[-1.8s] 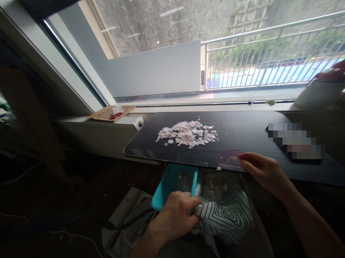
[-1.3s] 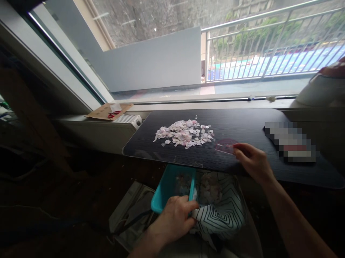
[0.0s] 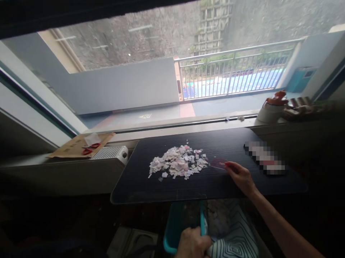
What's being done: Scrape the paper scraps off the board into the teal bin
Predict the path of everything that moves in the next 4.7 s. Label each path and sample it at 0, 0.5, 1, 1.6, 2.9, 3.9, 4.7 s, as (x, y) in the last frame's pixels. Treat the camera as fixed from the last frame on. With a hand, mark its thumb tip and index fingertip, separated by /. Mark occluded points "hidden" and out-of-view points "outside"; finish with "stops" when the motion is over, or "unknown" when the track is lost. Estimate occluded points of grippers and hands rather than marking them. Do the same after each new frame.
pink transparent protractor: (217, 163) (203, 164) (204, 167) (203, 169) (209, 173) (207, 175) (216, 183)
teal plastic bin: (185, 224) (177, 229) (180, 228) (182, 228) (179, 232) (184, 241) (182, 233)
bag with black line pattern: (231, 233) (224, 232) (228, 233) (232, 233) (231, 239) (236, 237) (234, 238)
left hand: outside/(206, 253) outside/(202, 256) (205, 257)/(204, 254) outside outside outside outside
right hand: (225, 167)/(224, 164) (209, 167)/(208, 165) (211, 170)/(209, 168) (209, 171)/(207, 169) (217, 176)/(215, 173) (213, 174)/(210, 172) (224, 185)/(221, 183)

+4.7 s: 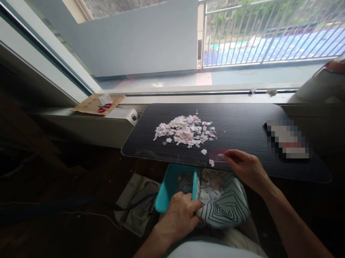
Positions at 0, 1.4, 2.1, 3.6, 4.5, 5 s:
pink transparent protractor: (218, 155) (221, 159) (217, 149) (218, 159) (204, 141) (196, 146)
right hand: (226, 158)/(223, 156) (230, 161)/(228, 159) (225, 152)/(224, 150) (227, 160)/(225, 158) (210, 144)/(207, 142) (204, 146)/(201, 144)

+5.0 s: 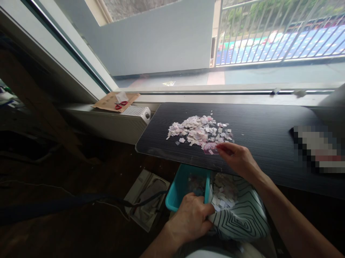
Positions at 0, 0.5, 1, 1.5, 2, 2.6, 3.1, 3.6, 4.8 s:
pink transparent protractor: (211, 148) (210, 144) (220, 143) (230, 145) (238, 146) (241, 146) (237, 151) (234, 152) (227, 163)
teal plastic bin: (189, 187) (190, 187) (189, 187) (189, 187) (188, 187) (188, 186) (188, 187) (189, 187) (204, 186)
bag with black line pattern: (238, 209) (241, 210) (239, 209) (237, 208) (236, 209) (236, 208) (236, 208) (238, 208) (259, 220)
left hand: (210, 223)/(208, 218) (211, 224)/(208, 219) (210, 222)/(207, 219) (208, 219)/(207, 217) (207, 217)/(206, 217) (206, 216)/(206, 217) (207, 216)/(208, 217) (208, 217)/(208, 217) (227, 225)/(222, 218)
right hand: (220, 148)/(217, 146) (217, 148)/(215, 145) (228, 147)/(225, 144) (237, 149)/(235, 146) (247, 149)/(244, 147) (250, 150)/(248, 147) (248, 154)/(245, 152) (243, 157)/(240, 154) (236, 168)/(234, 166)

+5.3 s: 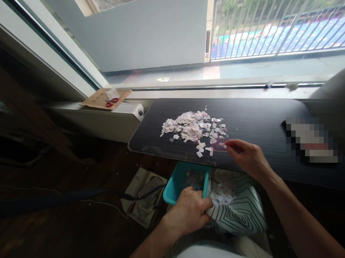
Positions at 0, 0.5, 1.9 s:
pink transparent protractor: (219, 145) (215, 145) (242, 149)
bag with black line pattern: (237, 204) (231, 201) (231, 200)
left hand: (208, 216)/(205, 212) (203, 213)/(201, 211) (202, 210)/(202, 210)
right hand: (228, 147)/(225, 144) (222, 147)/(219, 145) (251, 152)/(248, 149)

